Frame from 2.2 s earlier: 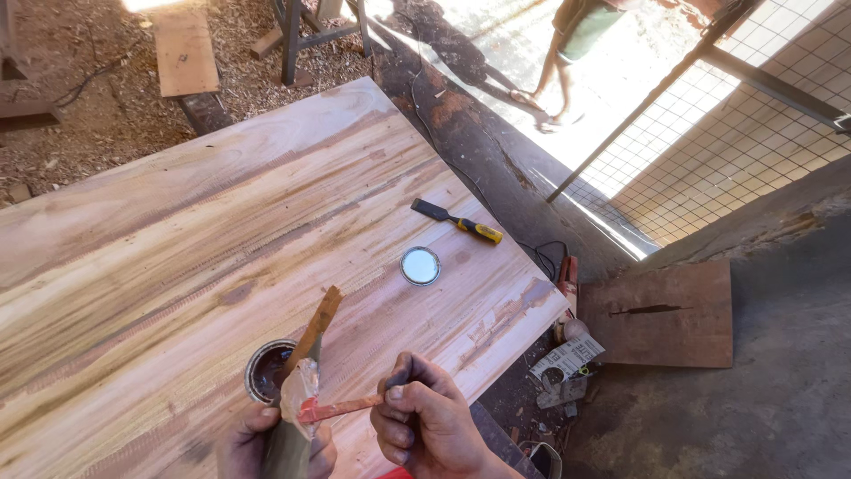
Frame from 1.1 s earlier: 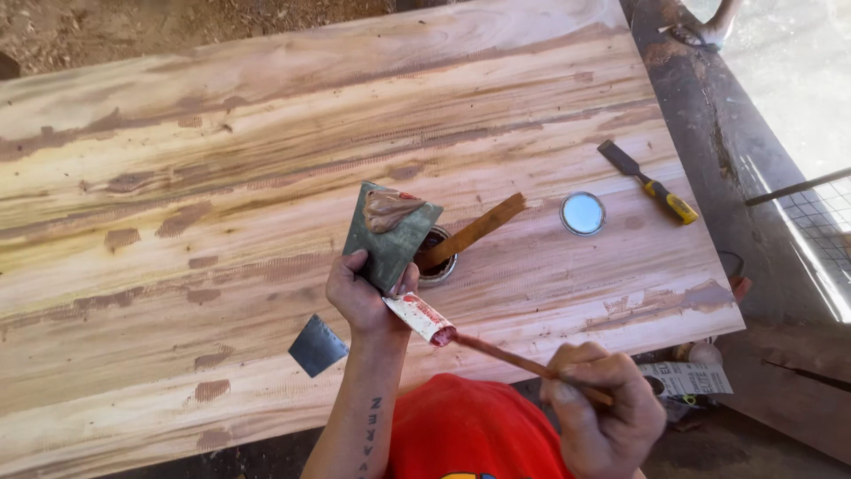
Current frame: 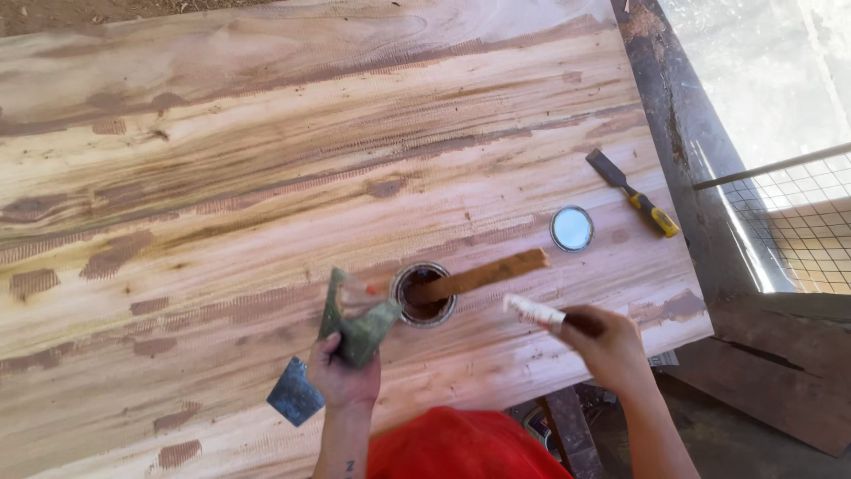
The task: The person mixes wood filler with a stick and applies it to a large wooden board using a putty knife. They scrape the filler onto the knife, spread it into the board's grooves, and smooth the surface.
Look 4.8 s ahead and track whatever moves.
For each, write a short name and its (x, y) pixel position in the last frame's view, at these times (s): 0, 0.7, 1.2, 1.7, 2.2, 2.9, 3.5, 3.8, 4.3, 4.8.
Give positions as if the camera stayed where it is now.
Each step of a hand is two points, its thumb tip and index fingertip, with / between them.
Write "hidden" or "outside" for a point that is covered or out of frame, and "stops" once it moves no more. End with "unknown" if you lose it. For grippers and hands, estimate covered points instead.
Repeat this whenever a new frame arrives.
metal scraper plate with filler: (354, 323) (380, 311) (297, 286) (195, 453) outside (275, 463) (307, 475) (341, 464) (398, 433) (386, 437)
plain dark metal scraper: (295, 391) (295, 391) (295, 391) (295, 391) (311, 423) (386, 428) (529, 401) (544, 407) (520, 424) (483, 430)
open filler can with wooden stirrer: (424, 294) (426, 286) (430, 189) (442, 162) stops
small white and red hardener tube: (535, 313) (505, 188) stops
thin red-stained applicator stick: (580, 325) (531, 209) stops
left hand: (332, 336)/(341, 294) (361, 307)/(377, 282) (278, 289)/(284, 252) outside/(154, 419) outside/(125, 443) outside/(257, 409) outside/(288, 415) outside/(322, 414) (350, 434)/(386, 387) (343, 445)/(372, 383)
right hand: (553, 327)/(557, 312) (451, 327)/(447, 274) (403, 207)/(439, 170) (321, 387)/(295, 341) (316, 476)/(299, 442) (397, 429)/(388, 409) (533, 386)/(522, 361) (534, 400)/(531, 372) (515, 425)/(513, 352) (470, 436)/(464, 344)

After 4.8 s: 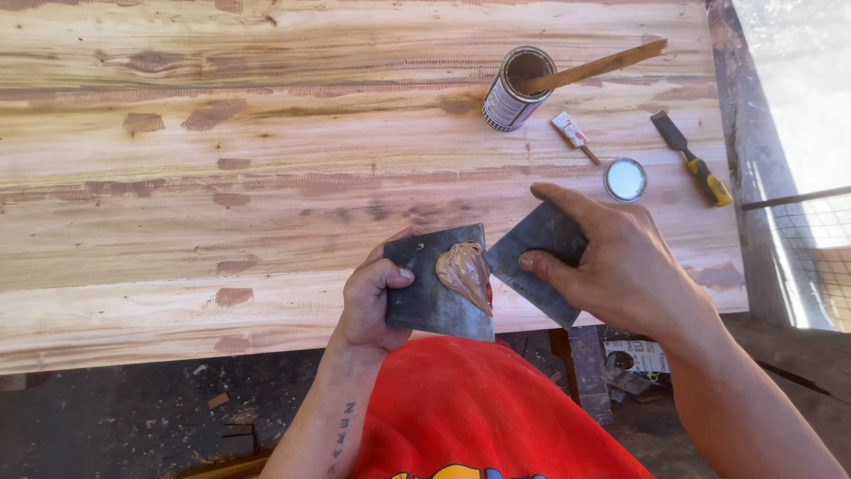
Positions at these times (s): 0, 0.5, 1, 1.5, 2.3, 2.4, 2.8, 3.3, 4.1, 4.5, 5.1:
metal scraper plate with filler: (440, 281) (446, 271) (420, 273) (375, 270) (336, 276) (343, 277) (327, 286) (345, 282) (363, 283) (377, 277) (377, 278)
plain dark metal scraper: (543, 261) (526, 289) (459, 262) (405, 233) (343, 301) (343, 268) (339, 253) (420, 288) (473, 282) (456, 290) (430, 308)
left hand: (403, 276)/(435, 236) (417, 273)/(433, 231) (392, 278)/(411, 239) (351, 286)/(372, 258) (317, 298)/(329, 253) (315, 295)/(323, 246) (274, 287)/(304, 243) (297, 282)/(336, 243) (317, 291)/(346, 248) (344, 287)/(353, 263) (339, 285)/(350, 245)
right hand: (530, 265)/(537, 187) (511, 292)/(519, 219) (505, 278)/(467, 261) (437, 251)/(406, 239) (376, 318)/(340, 290) (396, 306)/(347, 281) (388, 267)/(350, 259) (479, 326)/(420, 297) (489, 262)/(484, 240) (471, 307)/(476, 275) (444, 339)/(443, 309)

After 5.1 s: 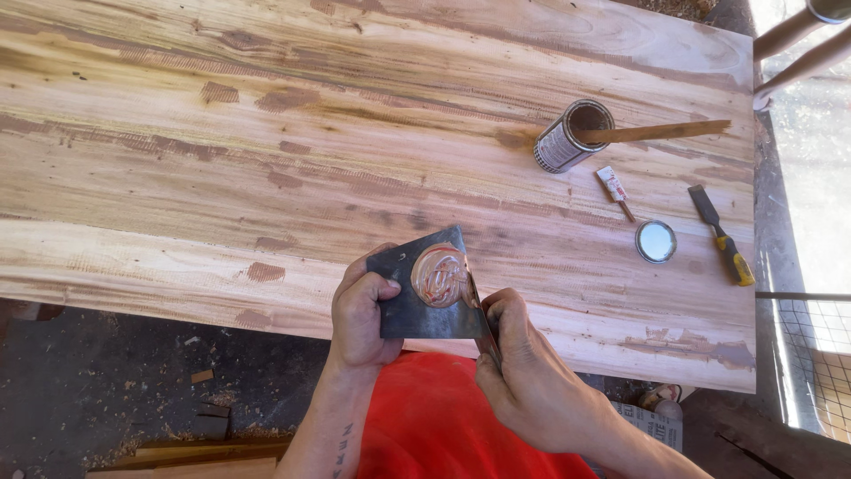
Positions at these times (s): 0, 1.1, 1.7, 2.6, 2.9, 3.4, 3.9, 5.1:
metal scraper plate with filler: (425, 286) (439, 321) (450, 308) (461, 319) (466, 322) (466, 317) (462, 310) (468, 302)
plain dark metal scraper: (484, 323) (541, 306) (535, 315) (525, 309) (530, 317) (545, 315) (539, 327) (529, 338)
left hand: (390, 284)/(406, 249) (396, 320)/(432, 283) (422, 314)/(446, 283) (433, 323)/(457, 303) (440, 321)/(459, 306) (444, 316)/(459, 303) (441, 310)/(458, 296) (443, 302)/(460, 283)
right hand: (485, 357)/(490, 328) (533, 297)/(546, 291) (549, 336)/(534, 310) (544, 336)/(499, 296) (552, 344)/(503, 304) (571, 345)/(518, 317) (558, 350)/(498, 312) (557, 340)/(512, 311)

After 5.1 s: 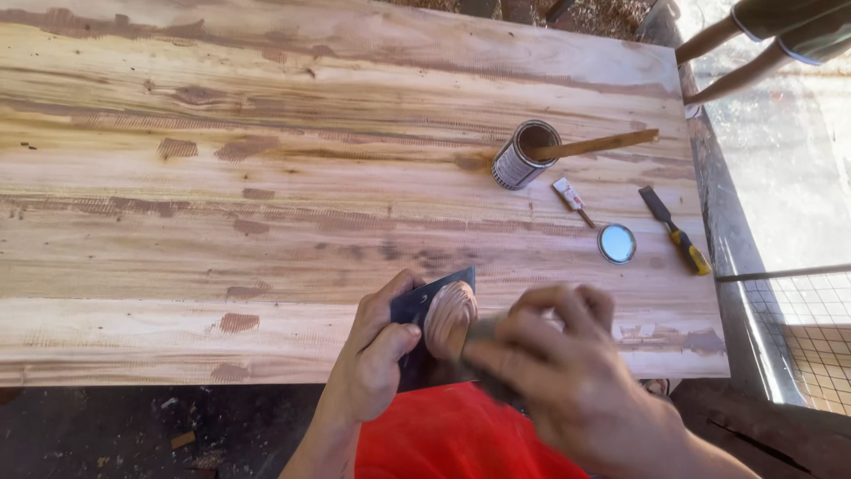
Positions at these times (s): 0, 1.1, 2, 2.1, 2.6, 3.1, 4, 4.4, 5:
metal scraper plate with filler: (436, 329) (416, 337) (423, 337) (417, 330) (443, 346) (469, 328) (487, 388) (493, 365) (507, 376)
plain dark metal scraper: (496, 357) (487, 372) (526, 367) (532, 373) (527, 390) (547, 381) (600, 352) (579, 397) (578, 418)
left hand: (411, 332)/(427, 311) (387, 345)/(402, 305) (380, 311)/(421, 287) (381, 310)/(424, 289) (405, 324)/(442, 300) (435, 331)/(441, 292) (453, 374)/(473, 328) (471, 358)/(488, 332) (489, 372)/(500, 362)
right hand: (523, 354)/(476, 332) (505, 369)/(446, 352) (537, 407)/(508, 377) (557, 408)/(539, 373) (521, 367)/(512, 345) (558, 384)/(571, 362) (589, 344)/(596, 320) (565, 389)/(565, 354) (606, 436)/(565, 407)

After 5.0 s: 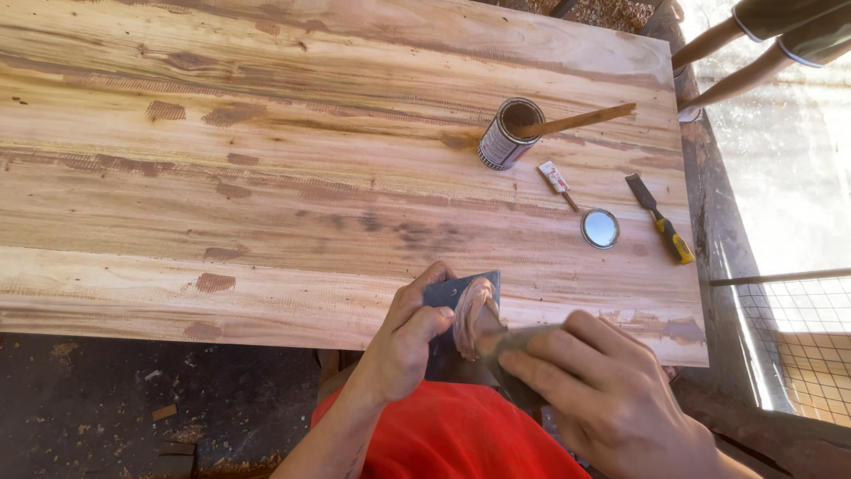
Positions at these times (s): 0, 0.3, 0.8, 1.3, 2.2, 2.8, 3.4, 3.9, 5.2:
metal scraper plate with filler: (463, 325) (455, 324) (456, 331) (454, 337) (459, 335) (449, 333) (430, 329) (411, 322) (427, 328)
plain dark metal scraper: (524, 359) (520, 371) (510, 350) (535, 340) (522, 338) (508, 353) (506, 317) (478, 323) (497, 343)
left hand: (444, 319)/(457, 312) (440, 321)/(452, 309) (431, 328)/(448, 312) (433, 337)/(443, 322) (434, 334)/(445, 320) (430, 332)/(434, 319) (405, 328)/(412, 309) (383, 324)/(395, 307) (404, 333)/(423, 319)
right hand: (551, 379)/(510, 345) (531, 388)/(496, 358) (545, 355)/(500, 335) (567, 355)/(513, 335) (536, 359)/(502, 334) (547, 369)/(501, 353) (533, 338)/(495, 305) (509, 338)/(468, 311) (530, 349)/(465, 338)

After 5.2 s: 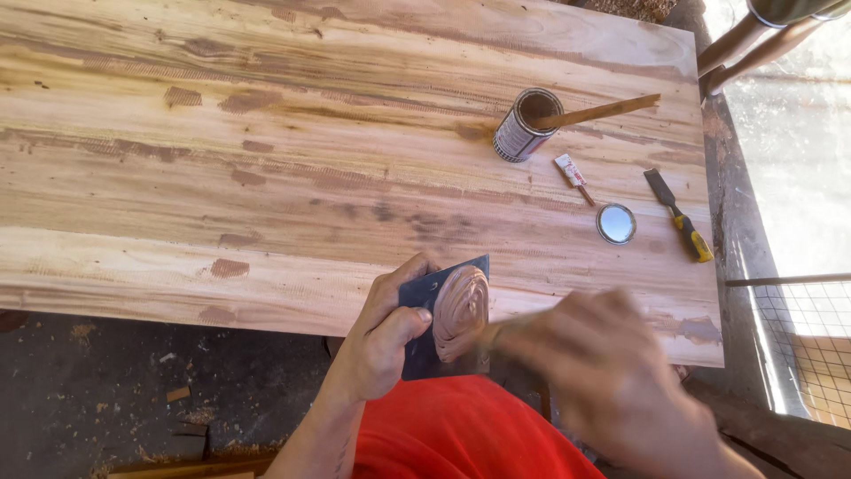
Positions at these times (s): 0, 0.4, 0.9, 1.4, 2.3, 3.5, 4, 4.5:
metal scraper plate with filler: (447, 317) (456, 331) (449, 326) (446, 323) (487, 328) (366, 343) (173, 368) (71, 323)
plain dark metal scraper: (519, 333) (537, 310) (533, 334) (532, 366) (567, 343) (417, 452) (257, 432) (139, 289)
left hand: (424, 321)/(442, 308) (427, 334)/(448, 320) (425, 329)/(442, 312) (416, 321)/(441, 285) (455, 302)/(487, 282) (332, 338)/(337, 326) (135, 376)/(141, 357) (26, 321)/(57, 293)
right hand: (552, 341)/(487, 327) (571, 327)/(520, 296) (563, 371)/(508, 333) (540, 387)/(523, 362) (579, 319)/(573, 290) (421, 452)/(434, 423) (261, 443)/(282, 408) (116, 248)/(132, 256)

